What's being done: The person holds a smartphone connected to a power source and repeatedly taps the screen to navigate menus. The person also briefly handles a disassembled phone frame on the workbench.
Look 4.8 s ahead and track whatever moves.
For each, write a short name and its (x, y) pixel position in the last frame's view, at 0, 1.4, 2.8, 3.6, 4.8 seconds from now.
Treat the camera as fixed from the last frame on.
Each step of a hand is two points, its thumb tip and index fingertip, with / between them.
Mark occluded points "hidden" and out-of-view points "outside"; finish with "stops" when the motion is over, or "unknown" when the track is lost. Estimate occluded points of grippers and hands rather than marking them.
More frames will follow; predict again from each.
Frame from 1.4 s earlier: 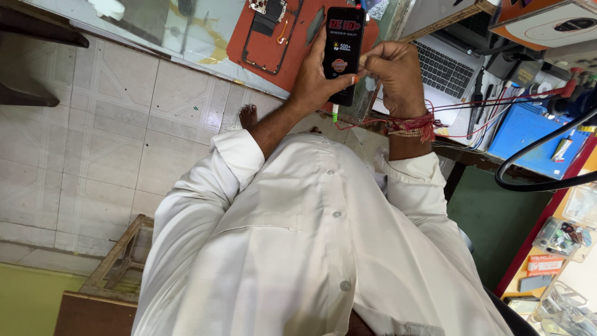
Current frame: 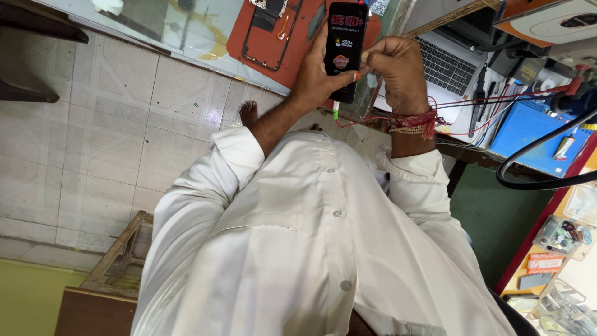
left hand: (355, 75)/(332, 16) (355, 74)/(334, 17) (343, 60)/(330, 18) (345, 56)/(340, 55) (342, 58)/(339, 56)
right hand: (366, 56)/(366, 57) (364, 56)/(365, 58) (357, 59)/(352, 62) (362, 53)/(356, 53) (359, 54)/(355, 56)

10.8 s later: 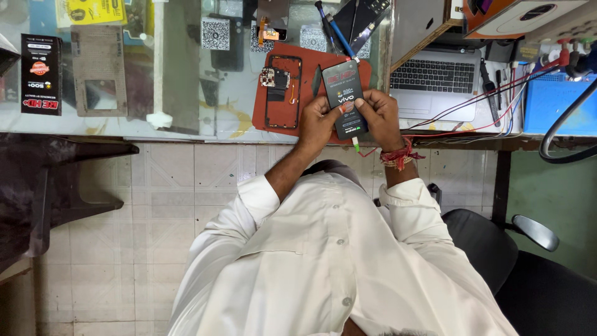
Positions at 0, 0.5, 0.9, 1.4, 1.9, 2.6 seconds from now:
left hand: (344, 107)/(344, 103) (343, 108)/(344, 105) (343, 109)/(344, 105) (342, 112)/(342, 109) (343, 111)/(341, 108) (325, 115)/(312, 91)

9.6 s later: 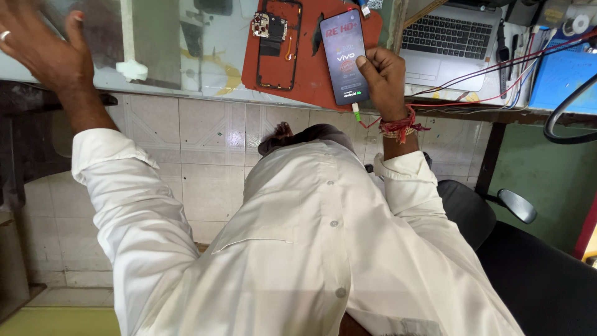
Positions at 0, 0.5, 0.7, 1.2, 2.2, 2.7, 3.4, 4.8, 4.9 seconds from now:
left hand: (76, 23)/(18, 3) (79, 13)/outside (81, 14)/outside (78, 19)/(29, 3) (77, 16)/outside (75, 24)/(35, 1) (74, 24)/(20, 6) (88, 38)/(45, 10) (84, 34)/(34, 2)

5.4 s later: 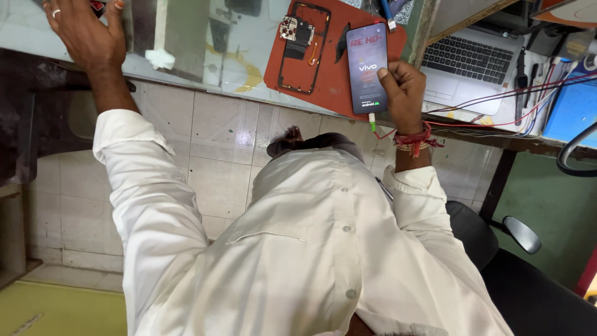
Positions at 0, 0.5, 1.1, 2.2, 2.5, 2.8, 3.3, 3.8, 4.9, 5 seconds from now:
black Vivo smartphone: (368, 68) (368, 68) (380, 63) (368, 66) (367, 66) stops
grey phone back panel: hidden hidden hidden (93, 5) (93, 3) (96, 1) outside outside outside outside
right hand: (380, 71)/(378, 75) (380, 70)/(378, 75) (392, 68)/(387, 71) (380, 68)/(378, 75) stops

